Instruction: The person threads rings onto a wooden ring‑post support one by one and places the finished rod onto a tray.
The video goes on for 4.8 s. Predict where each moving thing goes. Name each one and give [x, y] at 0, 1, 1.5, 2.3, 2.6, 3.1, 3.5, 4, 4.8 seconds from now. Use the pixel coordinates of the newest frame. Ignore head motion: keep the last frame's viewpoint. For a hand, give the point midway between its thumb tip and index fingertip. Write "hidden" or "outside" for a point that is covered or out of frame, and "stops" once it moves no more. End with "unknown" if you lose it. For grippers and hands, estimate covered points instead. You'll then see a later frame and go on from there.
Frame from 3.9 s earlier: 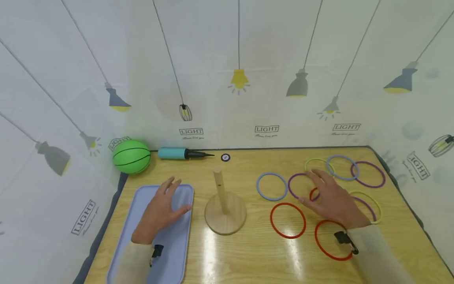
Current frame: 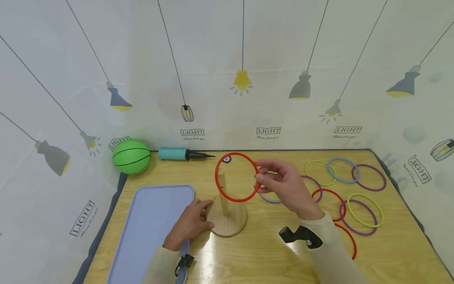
red plastic ring: [238, 177] [228, 200] [236, 207] [239, 213] stops
right hand: [254, 170] [242, 190] [248, 197] [251, 205] [253, 202] [261, 187] [275, 174] [279, 177] [280, 178]

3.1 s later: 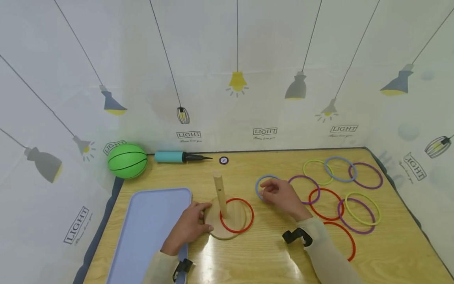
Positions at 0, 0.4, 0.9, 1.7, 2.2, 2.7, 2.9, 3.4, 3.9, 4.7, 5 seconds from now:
blue plastic ring: [270, 189] [270, 189] [271, 190] [270, 192] [264, 186] [261, 178] [260, 174] [251, 171] [229, 185] [232, 201] [236, 207]
right hand: [259, 188] [273, 175] [277, 177] [278, 179] [274, 178] [272, 171] [273, 168] [268, 166] [246, 177] [246, 192] [249, 198]

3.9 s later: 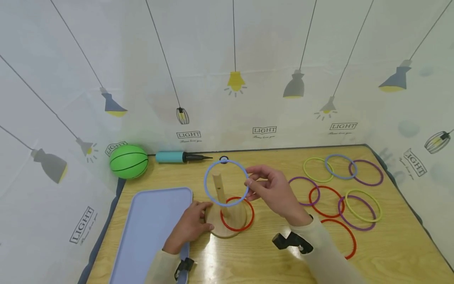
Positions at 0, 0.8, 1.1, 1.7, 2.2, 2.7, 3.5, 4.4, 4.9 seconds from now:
blue plastic ring: [228, 183] [232, 199] [236, 205] [237, 213] stops
red plastic ring: [336, 239] [336, 239] [336, 239] [336, 239] [336, 239] [336, 239] [336, 239] [337, 240] [327, 231]
right hand: [245, 176] [246, 191] [249, 196] [249, 202] [252, 200] [273, 195] [316, 197] [319, 214] [318, 210]

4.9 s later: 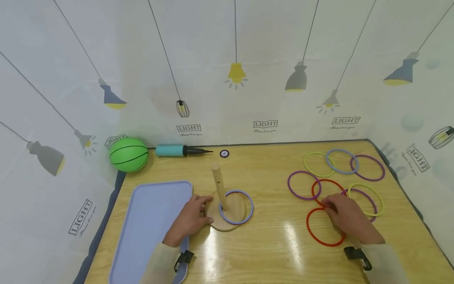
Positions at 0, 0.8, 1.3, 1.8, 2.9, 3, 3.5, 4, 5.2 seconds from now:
red plastic ring: [326, 226] [315, 224] [293, 209] [269, 196] [221, 177] [221, 181] [231, 195] [237, 204] [238, 206]
right hand: [318, 205] [312, 204] [300, 193] [281, 184] [239, 168] [237, 171] [243, 185] [248, 193] [264, 188]

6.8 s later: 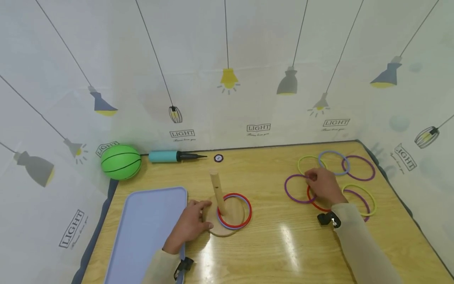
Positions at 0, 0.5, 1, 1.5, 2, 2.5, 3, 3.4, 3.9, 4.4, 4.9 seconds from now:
purple plastic ring: [301, 189] [296, 187] [282, 180] [271, 172] [247, 167] [222, 182] [227, 197] [234, 204] [235, 210] stops
right hand: [302, 175] [301, 175] [291, 172] [283, 165] [265, 161] [241, 173] [242, 186] [248, 193] [247, 199] [248, 198] [255, 194]

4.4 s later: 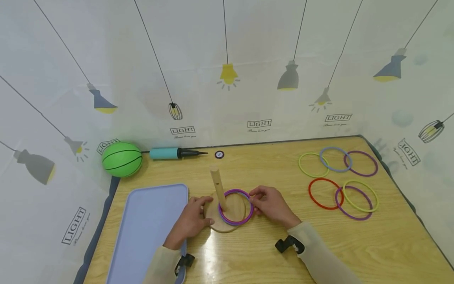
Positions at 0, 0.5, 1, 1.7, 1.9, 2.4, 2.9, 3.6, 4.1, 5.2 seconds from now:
red plastic ring: [326, 193] [326, 193] [326, 193] [326, 193] [326, 193] [326, 194] [315, 196] [293, 184] [276, 179] [230, 172]
right hand: [248, 195] [256, 191] [279, 181] [311, 172] [315, 171] [318, 176] [312, 178] [301, 174] [288, 169] [247, 165]

